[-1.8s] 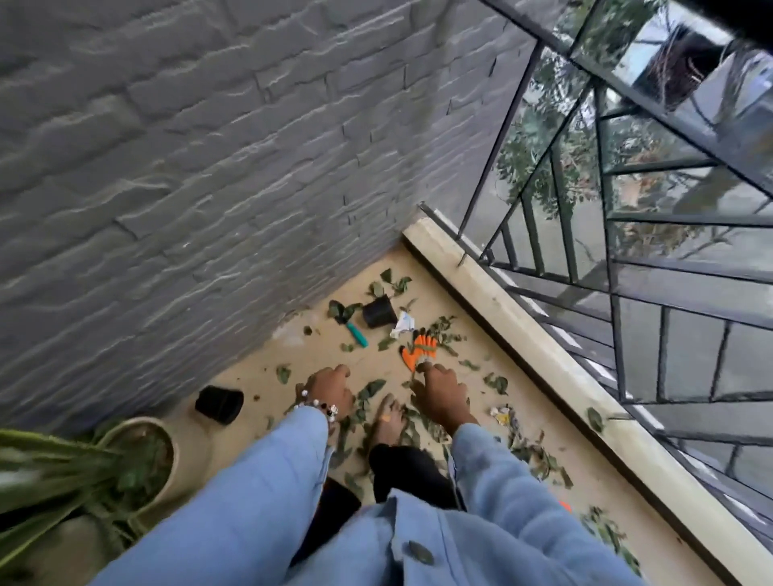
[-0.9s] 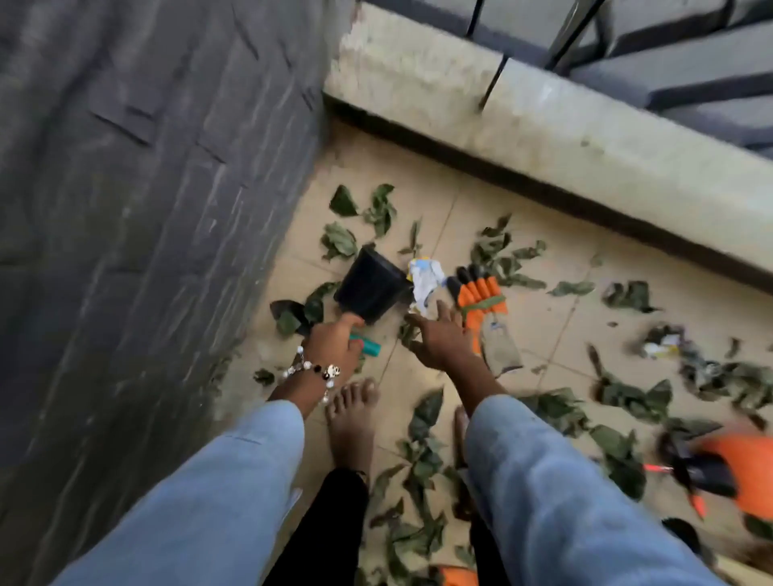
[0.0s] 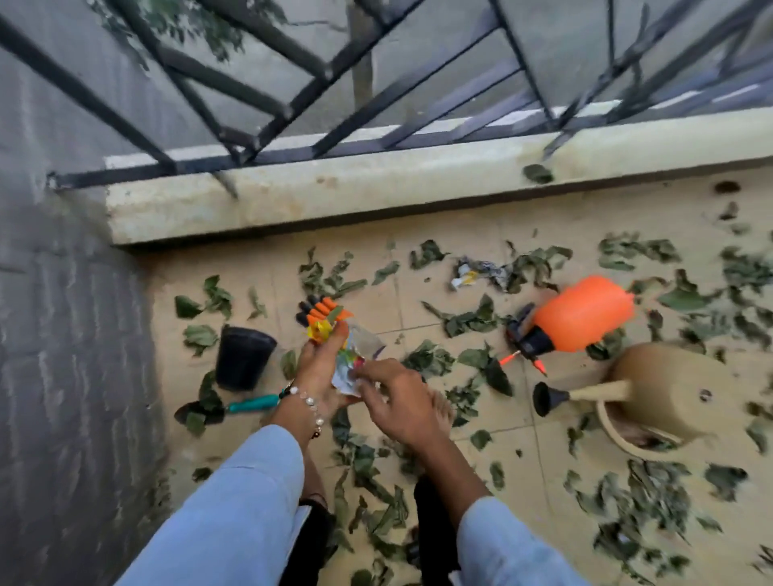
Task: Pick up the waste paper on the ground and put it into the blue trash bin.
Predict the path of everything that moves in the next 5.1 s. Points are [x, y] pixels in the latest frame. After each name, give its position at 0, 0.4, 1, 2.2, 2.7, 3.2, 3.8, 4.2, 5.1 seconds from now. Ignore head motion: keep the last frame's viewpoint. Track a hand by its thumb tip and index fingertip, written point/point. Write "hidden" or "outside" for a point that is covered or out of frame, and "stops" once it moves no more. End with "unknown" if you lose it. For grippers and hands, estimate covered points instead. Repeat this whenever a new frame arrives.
crumpled white and yellow wrapper: [343, 360] [403, 332] [398, 300] [673, 485] outside outside outside outside outside
crumpled grey printed paper: [479, 274] [479, 274] [483, 269] outside outside outside outside outside outside
left hand: [351, 319]/[348, 333] [427, 319]/[426, 320] [424, 290]/[422, 291] outside outside outside outside outside outside
right hand: [361, 383]/[352, 379] [497, 319]/[496, 316] [460, 288]/[462, 270] outside outside outside outside outside outside

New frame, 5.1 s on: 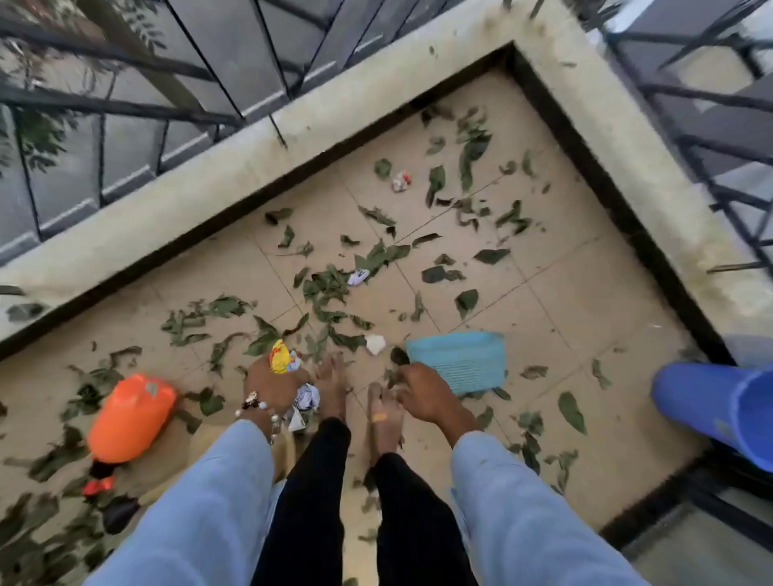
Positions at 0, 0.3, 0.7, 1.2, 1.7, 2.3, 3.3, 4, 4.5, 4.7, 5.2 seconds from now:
crumpled white and yellow wrapper: [290, 372] [311, 328] [312, 324] [299, 305] [295, 288] [323, 214] [356, 190] [492, 66] outside outside outside
crumpled grey printed paper: [307, 398] [320, 348] [318, 346] [308, 325] [306, 310] hidden hidden hidden hidden hidden hidden
small white paper scrap: [374, 344] [374, 344] [375, 330] [374, 303] [373, 267] hidden hidden hidden hidden hidden hidden
crumpled pale purple paper: [358, 277] [358, 277] [358, 277] [355, 278] [357, 264] [337, 226] hidden hidden hidden hidden hidden
crumpled white and orange wrapper: [401, 181] [401, 181] [401, 181] [401, 181] [401, 181] [401, 181] [412, 197] [534, 119] hidden hidden hidden
left hand: [308, 373]/[299, 372] [315, 333]/[314, 325] [321, 331]/[320, 319] [310, 311]/[307, 299] [310, 289]/[304, 280] [343, 194]/[340, 216] [366, 186]/[363, 190] [522, 38]/[488, 83] outside outside outside
right hand: [394, 387]/[395, 378] [376, 367]/[371, 351] [378, 336]/[377, 330] [362, 286]/[359, 265] [365, 264]/[365, 256] [348, 221]/[330, 210] [418, 195]/[415, 190] [530, 116]/[529, 91] outside outside outside

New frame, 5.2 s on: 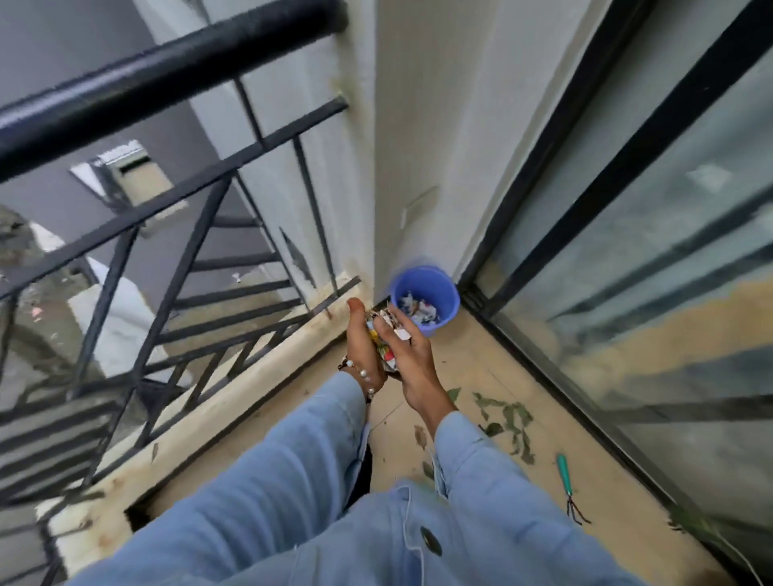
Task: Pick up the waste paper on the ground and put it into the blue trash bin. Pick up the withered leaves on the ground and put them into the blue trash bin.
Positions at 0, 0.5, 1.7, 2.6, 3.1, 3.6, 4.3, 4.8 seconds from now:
crumpled white and yellow wrapper: [385, 338] [438, 256] [450, 262] hidden hidden hidden hidden hidden
left hand: [364, 295]/[407, 308] [428, 245]/[439, 247] [450, 271]/[447, 276] [664, 480]/[664, 483] outside outside outside outside
right hand: [375, 315]/[386, 301] [426, 248]/[437, 249] [478, 281]/[473, 285] [669, 565]/[653, 568] outside outside outside outside

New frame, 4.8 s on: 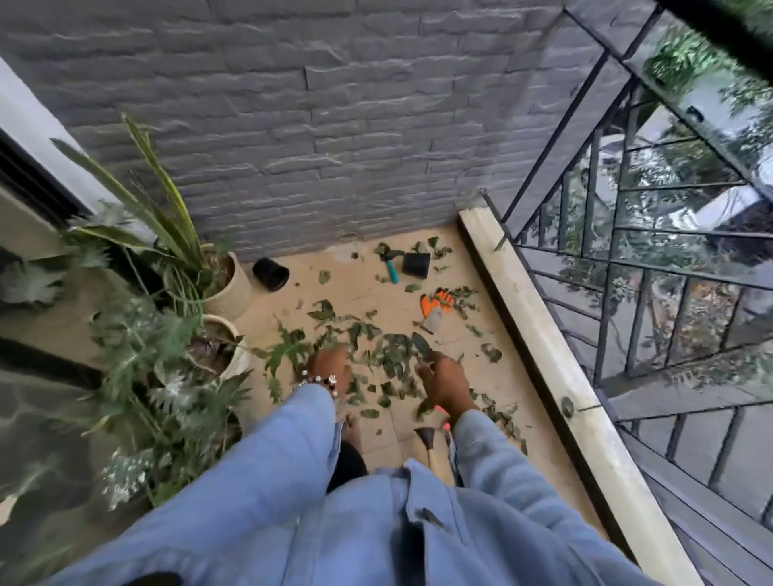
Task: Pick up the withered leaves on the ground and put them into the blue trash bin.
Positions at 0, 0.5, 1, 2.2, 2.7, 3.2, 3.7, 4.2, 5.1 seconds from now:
bunch of withered green leaves: [420, 248] [420, 248] [420, 248] [419, 242] [404, 237] [390, 244] [403, 235] stops
left hand: [344, 361]/[342, 352] [348, 273]/[346, 270] [401, 204]/[399, 205] [394, 247]/[394, 248] [403, 236]/[404, 238] [394, 231]/[395, 242] [409, 234]/[408, 233] [409, 222]/[407, 235] [409, 231]/[407, 234]
right hand: [417, 363]/[425, 361] [406, 270]/[412, 272] [442, 226]/[445, 231] [416, 250]/[418, 250] [412, 234]/[408, 232] [417, 247]/[416, 248] [430, 234]/[424, 230] [423, 234]/[421, 232] [440, 240]/[439, 239]

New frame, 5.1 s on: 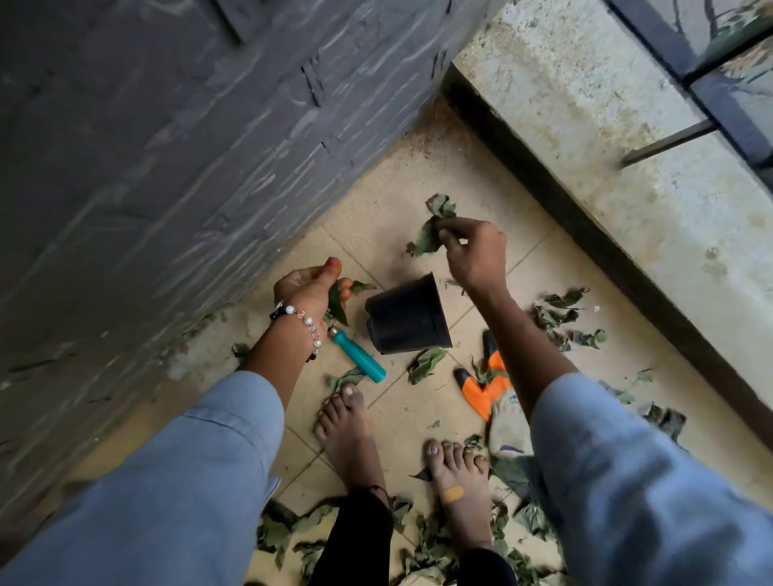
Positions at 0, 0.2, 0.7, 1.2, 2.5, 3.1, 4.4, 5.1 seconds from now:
bunch of withered green leaves: [337, 300] [353, 283] [336, 303] [322, 338] [362, 442] [346, 458] [305, 456] [271, 441]
curled green leaf cluster: [432, 226] [357, 256] hidden hidden hidden hidden hidden hidden
black plastic pot: [408, 315] [408, 315] [408, 315] [408, 315] [408, 315] [408, 339] [387, 373] [387, 373]
left hand: [341, 261]/[341, 275] [340, 215]/[353, 260] [351, 275]/[341, 284] [331, 312]/[333, 319] [355, 388]/[358, 421] [345, 415]/[347, 443] [294, 415]/[309, 431] [257, 407]/[272, 416]
right hand: [449, 230]/[440, 218] [371, 275]/[354, 268] [431, 263]/[400, 255] [471, 312]/[460, 276] [477, 329]/[458, 292] [436, 377]/[433, 367] [330, 432]/[306, 440] [342, 293]/[337, 283]

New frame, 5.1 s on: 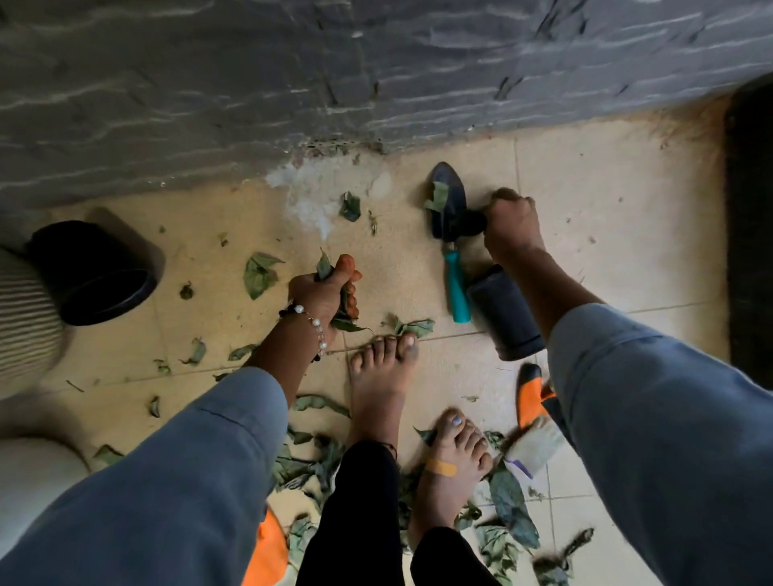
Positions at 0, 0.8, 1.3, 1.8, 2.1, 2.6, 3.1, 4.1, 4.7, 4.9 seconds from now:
bunch of withered green leaves: [342, 300] [369, 297] [359, 299] [351, 301] [360, 305] [387, 342] [298, 401] [261, 355] [242, 378] [265, 371]
long dark withered leaf: [472, 222] [374, 288] hidden hidden hidden hidden hidden hidden hidden hidden
left hand: [350, 259]/[360, 278] [373, 246]/[378, 275] unknown
right hand: [494, 216]/[489, 205] [382, 277]/[367, 265] [431, 213]/[430, 202] [514, 244]/[522, 233] [527, 234]/[524, 230] [388, 313]/[392, 308] [425, 340]/[426, 321] [358, 213]/[352, 208] [266, 280]/[253, 263] [264, 275]/[261, 256]

